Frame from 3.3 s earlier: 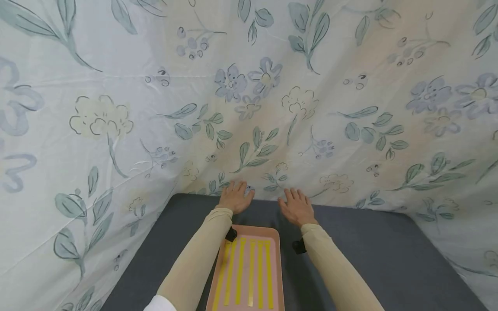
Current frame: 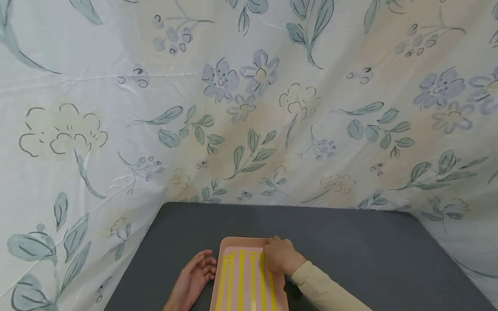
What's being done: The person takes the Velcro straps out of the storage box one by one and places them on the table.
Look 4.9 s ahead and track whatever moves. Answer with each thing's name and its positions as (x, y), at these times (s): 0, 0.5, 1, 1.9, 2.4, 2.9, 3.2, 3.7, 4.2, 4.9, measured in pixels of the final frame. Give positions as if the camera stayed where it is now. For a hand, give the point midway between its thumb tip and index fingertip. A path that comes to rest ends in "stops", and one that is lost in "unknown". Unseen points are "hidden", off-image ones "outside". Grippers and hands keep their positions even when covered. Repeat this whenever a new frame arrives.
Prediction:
yellow Velcro strap: (272, 285) (273, 284) (272, 279) (271, 271) (274, 257) (277, 246) (279, 234) (289, 220) (310, 217) (315, 231)

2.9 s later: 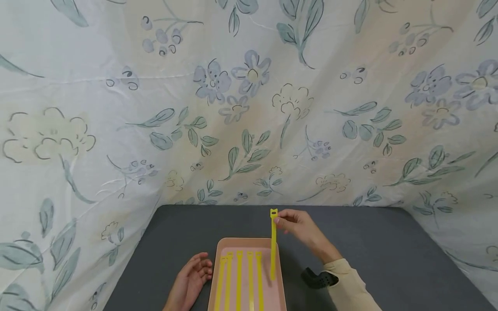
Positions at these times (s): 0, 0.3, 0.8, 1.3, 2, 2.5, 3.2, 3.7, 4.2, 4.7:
yellow Velcro strap: (273, 245) (275, 234) (285, 220) (305, 217) (312, 230) (312, 242) (304, 261) (299, 270) (297, 275) (297, 277)
right hand: (275, 222) (278, 209) (289, 193) (307, 186) (311, 199) (309, 213) (301, 230) (295, 240) (293, 244) (294, 247)

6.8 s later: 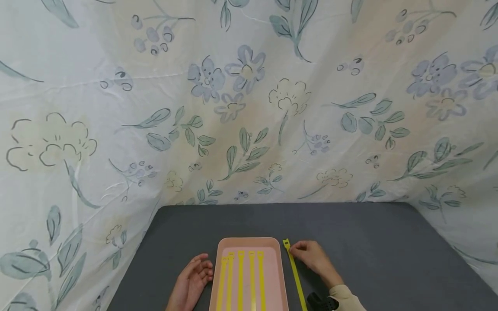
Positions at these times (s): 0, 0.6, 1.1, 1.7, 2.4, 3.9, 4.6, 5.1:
right hand: (293, 252) (293, 253) (294, 254) (295, 253) (295, 243) (272, 202) (259, 209) (257, 223)

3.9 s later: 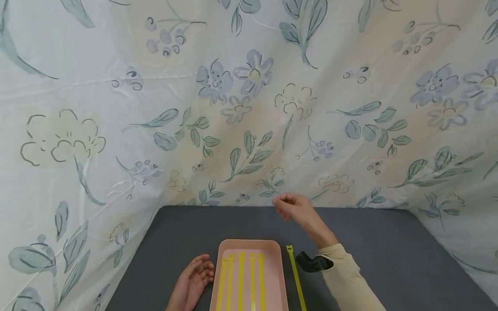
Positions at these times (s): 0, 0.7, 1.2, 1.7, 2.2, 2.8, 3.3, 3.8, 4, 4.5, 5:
right hand: (275, 204) (263, 211) (260, 225) (259, 236) (258, 245) (257, 252) (264, 256) (264, 259) stops

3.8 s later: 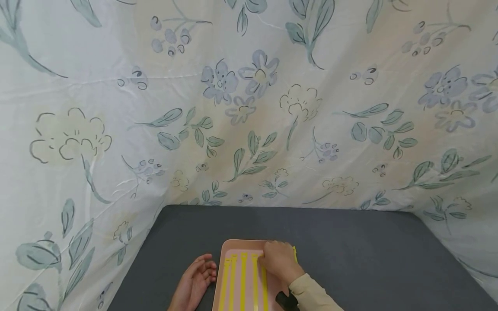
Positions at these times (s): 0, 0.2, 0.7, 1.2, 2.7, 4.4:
yellow Velcro strap: (265, 287) (265, 287) (263, 289) (257, 290) (274, 287) (281, 289)

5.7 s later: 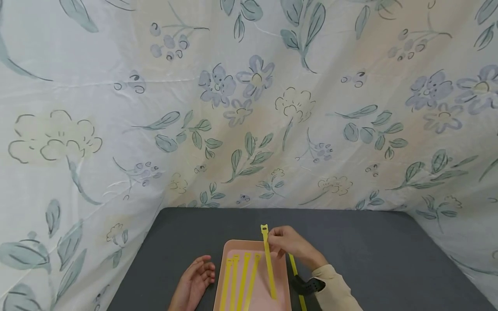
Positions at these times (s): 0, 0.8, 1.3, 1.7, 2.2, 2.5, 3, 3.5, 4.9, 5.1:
yellow Velcro strap: (268, 262) (274, 249) (284, 236) (296, 229) (314, 231) (324, 235) (324, 244) (324, 254) (314, 260) (313, 262)
right hand: (270, 244) (277, 227) (288, 212) (299, 207) (317, 211) (326, 214) (327, 227) (328, 240) (314, 242) (313, 245)

